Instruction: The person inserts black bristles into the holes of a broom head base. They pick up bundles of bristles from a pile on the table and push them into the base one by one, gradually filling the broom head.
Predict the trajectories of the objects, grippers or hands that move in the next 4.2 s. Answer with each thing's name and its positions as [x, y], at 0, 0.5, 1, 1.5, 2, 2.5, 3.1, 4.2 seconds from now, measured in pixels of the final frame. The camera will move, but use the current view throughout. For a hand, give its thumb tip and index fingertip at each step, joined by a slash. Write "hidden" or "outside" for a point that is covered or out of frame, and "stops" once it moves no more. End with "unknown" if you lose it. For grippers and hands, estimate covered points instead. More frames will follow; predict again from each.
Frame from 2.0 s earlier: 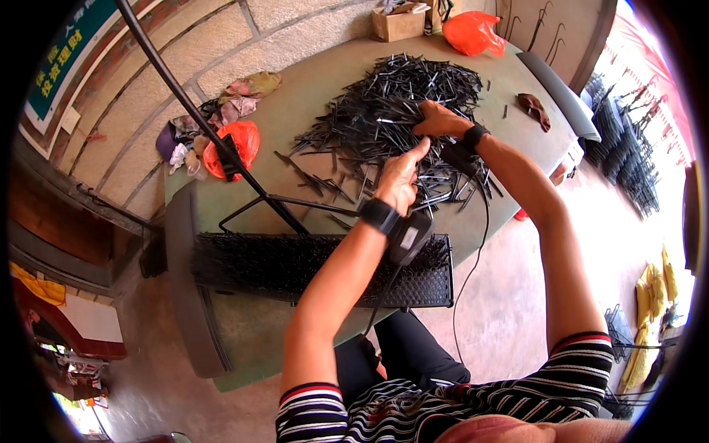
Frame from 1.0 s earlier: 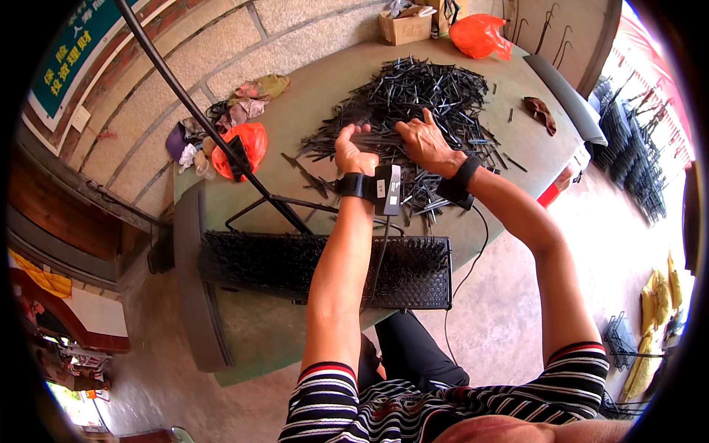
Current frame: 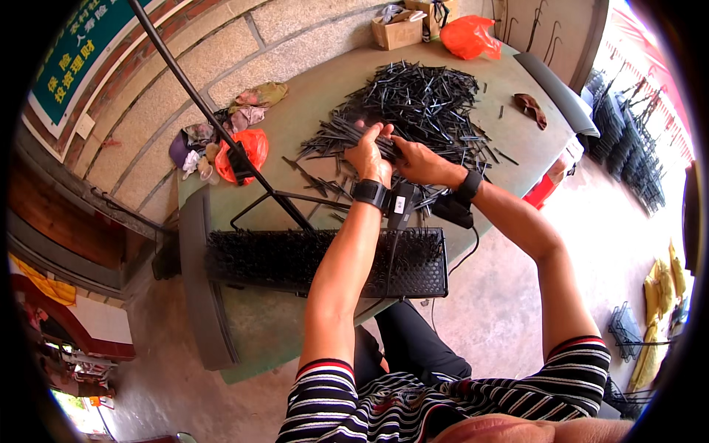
bundle of black bristles: [360, 138] [399, 164] [409, 181] [396, 236] [283, 314] [288, 322] [293, 322] [335, 333]
left hand: [377, 125]/[362, 121] [410, 145]/[411, 143] [418, 162]/[419, 159] [407, 222]/[411, 216] [302, 313]/[295, 308] [303, 318]/[279, 310] [308, 317]/[290, 307] [352, 341]/[353, 327]
right hand: [402, 167]/[391, 144] [403, 111]/[393, 129] [425, 99]/[429, 110] [420, 209]/[425, 183] [291, 355]/[297, 293] [280, 343]/[281, 304] [278, 343]/[279, 303] [441, 256]/[453, 238]

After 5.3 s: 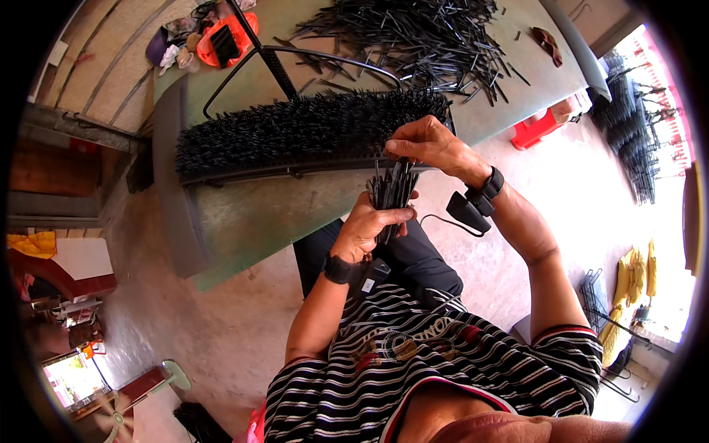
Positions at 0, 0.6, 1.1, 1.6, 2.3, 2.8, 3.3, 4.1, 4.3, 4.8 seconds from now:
bundle of black bristles: [390, 194] [382, 178] [386, 173] [381, 178] [384, 178] [379, 179] [384, 178] [385, 180] [391, 182] [402, 185]
single black bristle: hidden hidden [422, 167] [429, 120] hidden hidden hidden hidden hidden hidden
single black bristle: hidden hidden hidden hidden [417, 159] [418, 125] hidden hidden hidden hidden
left hand: [413, 211]/[412, 195] [403, 176]/[398, 166] [413, 178]/[406, 167] [406, 184]/[399, 172] [411, 182]/[405, 172] [405, 178]/[396, 171] [410, 182]/[403, 174] [408, 186]/[403, 181] [414, 188]/[411, 180] [424, 195]/[421, 178]
right hand: [389, 143]/[389, 152] [424, 208]/[414, 194] [440, 139]/[436, 137] [440, 112]/[445, 107] [428, 134]/[427, 133] [429, 118]/[431, 108] [419, 150]/[419, 148] [423, 123]/[424, 117] [411, 141]/[414, 142] [423, 138]/[422, 142]

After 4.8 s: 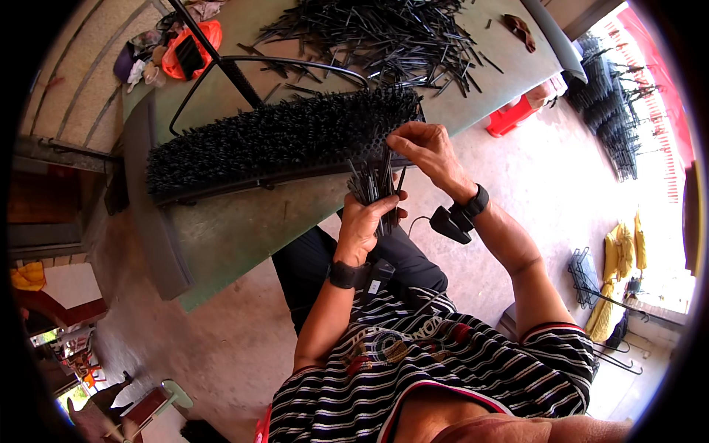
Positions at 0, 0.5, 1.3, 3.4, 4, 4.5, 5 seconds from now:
bundle of black bristles: [376, 188] [376, 192] [377, 189] [392, 183] [386, 186] [381, 184] [385, 189]
left hand: [399, 197]/[394, 179] [398, 197]/[396, 181] [398, 195]/[396, 181] [413, 196]/[411, 183] [406, 193]/[404, 186] [405, 190]/[403, 179] [407, 198]/[406, 189]
right hand: [393, 137]/[393, 142] [424, 107]/[429, 100] [418, 124]/[417, 122] [401, 141]/[403, 141] [444, 99]/[436, 103] [422, 123]/[418, 135] [436, 109]/[430, 120]

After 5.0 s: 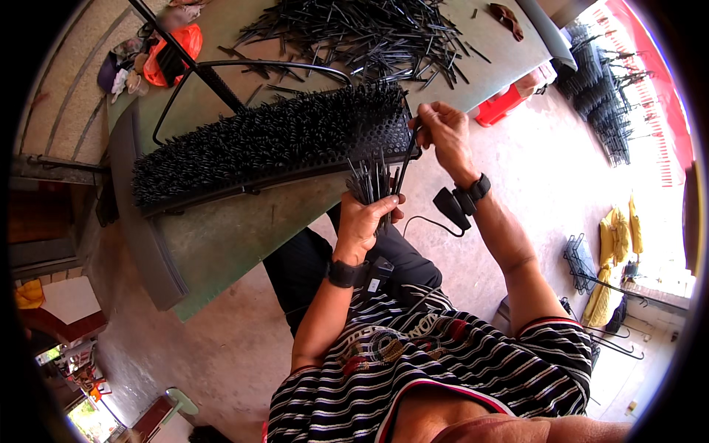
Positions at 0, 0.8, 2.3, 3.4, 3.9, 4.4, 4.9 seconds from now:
single black bristle: [409, 153] [406, 110] hidden hidden hidden hidden hidden
right hand: [422, 104]/[416, 115] [427, 91]/[427, 90] [428, 95]/[430, 86] [417, 103]/[418, 96] [406, 105]/[406, 99] [393, 145]/[392, 141] [417, 102]/[418, 95]

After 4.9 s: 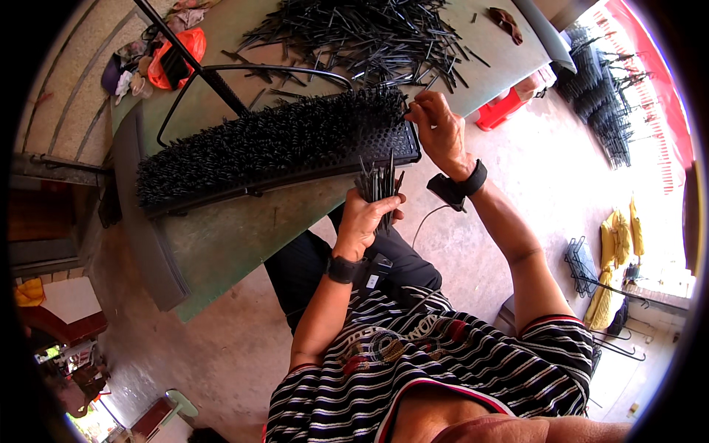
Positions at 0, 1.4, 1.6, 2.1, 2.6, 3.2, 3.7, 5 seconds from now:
bundle of black bristles: [379, 189] [378, 193] [374, 191] [371, 189] [376, 190] [372, 184] [369, 189] [375, 176]
right hand: [417, 106]/[418, 99] [406, 109]/[400, 110] [407, 106]/[406, 99] [384, 132]/[383, 123] [388, 155]/[387, 151] [409, 120]/[406, 120] [411, 113]/[414, 108] [374, 185]/[380, 167]

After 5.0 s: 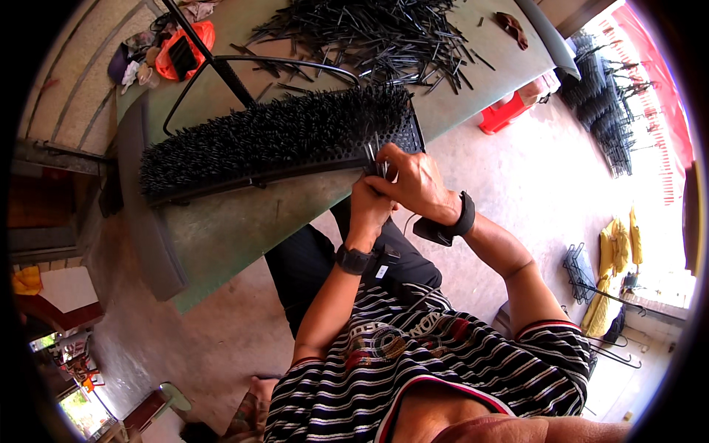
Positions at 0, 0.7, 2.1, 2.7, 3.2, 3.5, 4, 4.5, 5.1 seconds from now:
left hand: [398, 191]/[391, 179] [393, 181]/[392, 172] [391, 183]/[387, 180] [398, 188]/[394, 182] [398, 188]/[393, 180] [394, 182]/[391, 178] [394, 174]/[395, 172] [390, 166]/[399, 164] [397, 173]/[400, 164]
right hand: [378, 181]/[384, 163] [393, 161]/[389, 155] [396, 134]/[394, 129] [383, 156]/[386, 149] [407, 115]/[408, 108] [408, 106]/[413, 96] [400, 120]/[401, 114] [399, 146]/[398, 139] [428, 186]/[422, 187]

